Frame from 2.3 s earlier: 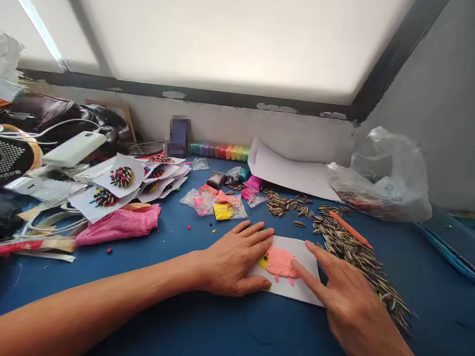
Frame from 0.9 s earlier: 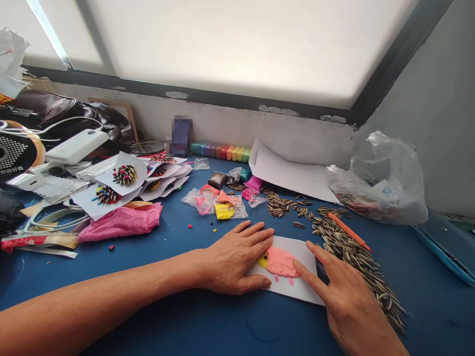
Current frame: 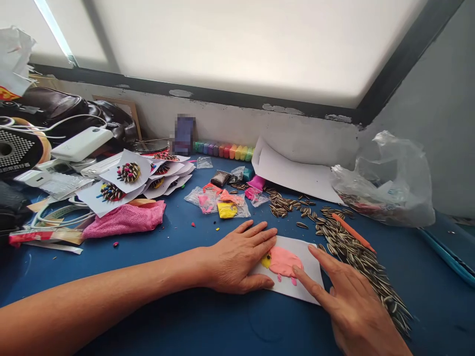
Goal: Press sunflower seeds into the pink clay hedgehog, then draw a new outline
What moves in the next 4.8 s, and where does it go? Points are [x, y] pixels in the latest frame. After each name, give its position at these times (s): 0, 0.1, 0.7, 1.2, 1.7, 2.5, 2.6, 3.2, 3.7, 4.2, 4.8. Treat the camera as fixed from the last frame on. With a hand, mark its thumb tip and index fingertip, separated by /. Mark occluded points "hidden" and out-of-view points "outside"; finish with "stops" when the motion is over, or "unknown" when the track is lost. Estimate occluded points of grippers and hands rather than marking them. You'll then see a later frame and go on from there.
right hand: [332, 290]/[294, 269] [321, 293]/[289, 272] [287, 301]/[279, 264] [286, 287]/[276, 259] [287, 283]/[282, 252] [301, 279]/[294, 251] [301, 278]/[291, 254] [292, 272]/[286, 250] [286, 272]/[279, 249] [280, 268]/[275, 248] [301, 287]/[294, 260]

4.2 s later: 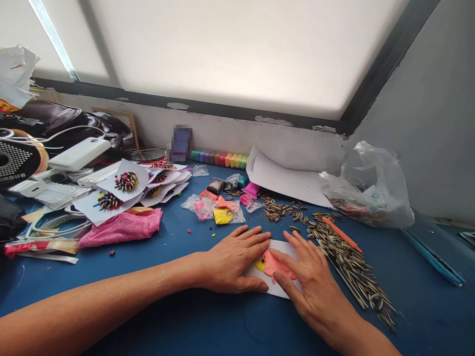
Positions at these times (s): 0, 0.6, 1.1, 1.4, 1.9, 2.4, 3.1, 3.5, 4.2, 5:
right hand: [273, 270]/[268, 251] [292, 288]/[287, 262] [297, 284]/[289, 261] [294, 284]/[287, 261] [295, 284]/[287, 257] [298, 293]/[290, 261] [301, 301]/[289, 272] [300, 302]/[288, 273] [285, 288]/[279, 254] [295, 283]/[289, 248]

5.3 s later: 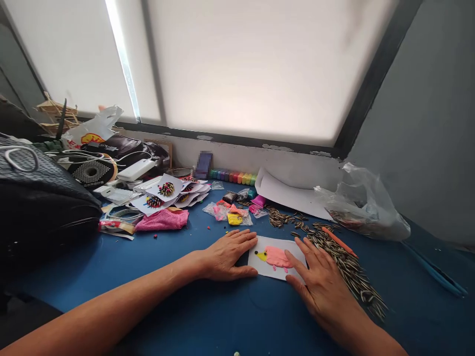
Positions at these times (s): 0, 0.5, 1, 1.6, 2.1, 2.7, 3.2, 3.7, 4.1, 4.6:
striped sunflower seed: hidden hidden hidden hidden [291, 221] [270, 240] [268, 242] stops
right hand: [286, 275]/[283, 252] [303, 260]/[297, 254] [302, 241]/[298, 245] [295, 230]/[292, 231] [289, 221]/[292, 230] [271, 239]/[268, 243] [270, 240]/[265, 245] [270, 241]/[265, 245] [269, 241]/[265, 247] [269, 242]/[265, 249]

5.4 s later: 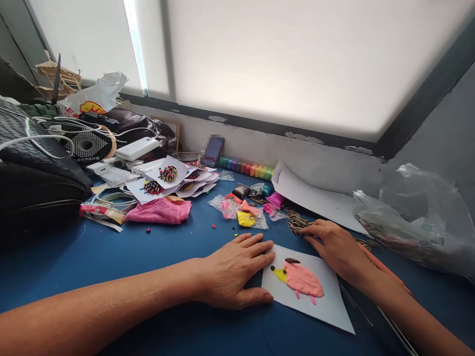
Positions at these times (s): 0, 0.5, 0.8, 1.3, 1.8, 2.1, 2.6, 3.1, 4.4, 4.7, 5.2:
striped sunflower seed: hidden hidden [311, 248] [304, 279] [304, 277] [291, 258] [287, 258] stops
right hand: [307, 235]/[299, 234] [311, 233]/[308, 237] [311, 244]/[313, 251] [305, 276]/[309, 291] [307, 280]/[300, 284] [300, 261]/[291, 265] [294, 257]/[288, 264] [292, 258]/[289, 265] [309, 232]/[306, 238] [294, 226]/[292, 228] [298, 230]/[295, 232]

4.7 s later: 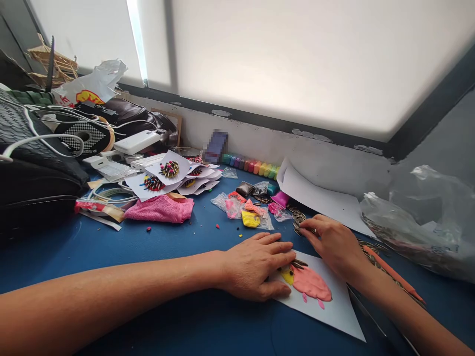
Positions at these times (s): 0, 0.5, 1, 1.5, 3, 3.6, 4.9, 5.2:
striped sunflower seed: hidden hidden hidden hidden hidden hidden [335, 248] [341, 270]
right hand: [300, 227]/[297, 229] [304, 232]/[301, 234] [316, 275]/[308, 278] [306, 275]/[298, 280] [301, 276]/[300, 284] [327, 245]/[322, 249] [339, 251]/[324, 243] [337, 275]/[333, 266]

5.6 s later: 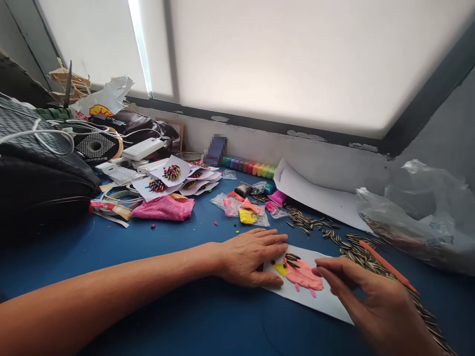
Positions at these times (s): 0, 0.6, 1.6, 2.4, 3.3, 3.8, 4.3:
striped sunflower seed: [317, 267] [311, 263] [293, 265] [290, 267] [290, 268] [290, 267] [293, 269]
right hand: [319, 273]/[311, 265] [316, 263]/[313, 266] [300, 266]/[294, 271] [296, 269]/[294, 275] [296, 271]/[293, 278] [293, 270]/[295, 281] [318, 257]/[320, 269]

